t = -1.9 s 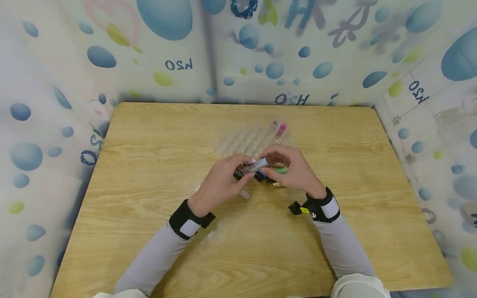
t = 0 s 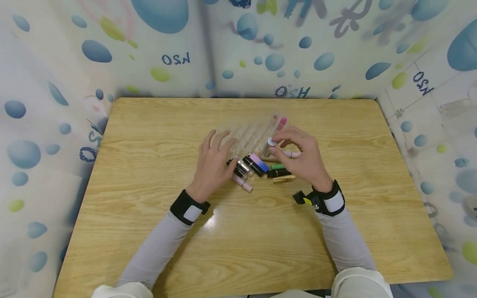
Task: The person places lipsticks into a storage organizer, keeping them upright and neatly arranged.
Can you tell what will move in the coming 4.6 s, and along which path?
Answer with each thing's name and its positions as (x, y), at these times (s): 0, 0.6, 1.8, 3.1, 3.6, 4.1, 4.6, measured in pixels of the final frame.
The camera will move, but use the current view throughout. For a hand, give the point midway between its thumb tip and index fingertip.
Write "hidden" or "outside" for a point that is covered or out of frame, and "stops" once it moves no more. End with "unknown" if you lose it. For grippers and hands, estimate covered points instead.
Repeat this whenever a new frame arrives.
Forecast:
silver-gray lipstick with pale blue end: (269, 147) (274, 137) (287, 126) (288, 125) (288, 127) (288, 128) (286, 131)
right hand: (268, 146) (274, 137) (286, 123) (287, 120) (288, 123) (288, 125) (286, 127)

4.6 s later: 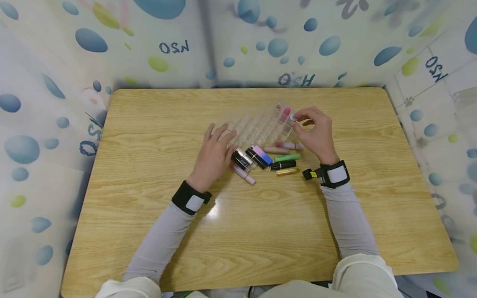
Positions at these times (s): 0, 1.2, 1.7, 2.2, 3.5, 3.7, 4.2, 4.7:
left hand: (231, 139) (232, 138) (231, 138) (231, 139) (233, 159) (231, 164) (232, 169) (233, 173)
right hand: (289, 119) (288, 122) (289, 120) (280, 124) (246, 169) (245, 179) (248, 179) (247, 173)

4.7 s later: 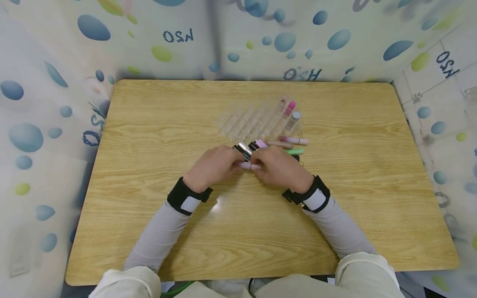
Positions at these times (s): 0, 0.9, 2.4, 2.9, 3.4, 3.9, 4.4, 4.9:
pale pink lipstick: (250, 166) (254, 153) (261, 143) (272, 134) (276, 130) (280, 123) (283, 115) (286, 108)
left hand: (237, 168) (244, 156) (255, 151) (245, 139) (234, 132) stops
right hand: (251, 168) (253, 154) (260, 141) (270, 132) (274, 128) (279, 120) (283, 111) (286, 102)

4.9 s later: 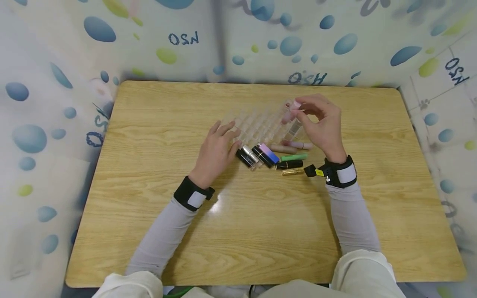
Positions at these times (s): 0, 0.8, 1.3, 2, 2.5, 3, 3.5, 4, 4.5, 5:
left hand: (236, 136) (236, 137) (236, 137) (236, 137) (236, 137) (236, 137) (236, 137) (236, 138) (240, 143) (243, 157)
right hand: (291, 106) (296, 102) (295, 102) (293, 106) (292, 112) (290, 114) (289, 114) (283, 120) (263, 142) (260, 161)

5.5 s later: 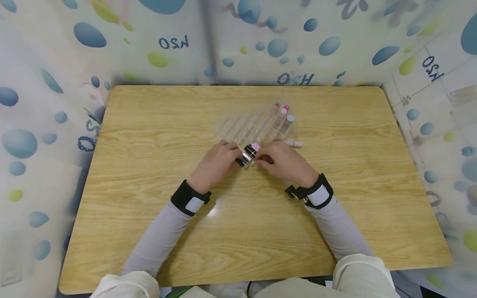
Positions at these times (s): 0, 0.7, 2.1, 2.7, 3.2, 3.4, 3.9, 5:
black lipstick with clear cap: (241, 162) (240, 165) (245, 154) (249, 153) (250, 150) (249, 150) (250, 150) (258, 144)
left hand: (235, 160) (232, 163) (241, 157) (244, 159) (245, 157) (245, 156) (244, 155) (230, 135)
right hand: (253, 162) (251, 161) (247, 154) (248, 153) (247, 149) (247, 148) (247, 148) (258, 138)

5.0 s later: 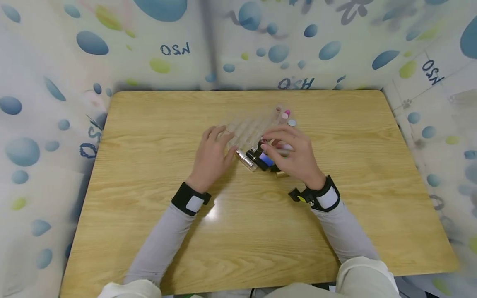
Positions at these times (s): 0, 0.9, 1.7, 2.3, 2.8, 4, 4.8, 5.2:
black lipstick with clear cap: (260, 148) (268, 127) (271, 117) (274, 112) (275, 112) (272, 117) stops
right hand: (260, 143) (266, 122) (269, 110) (273, 104) (273, 104) (270, 110) stops

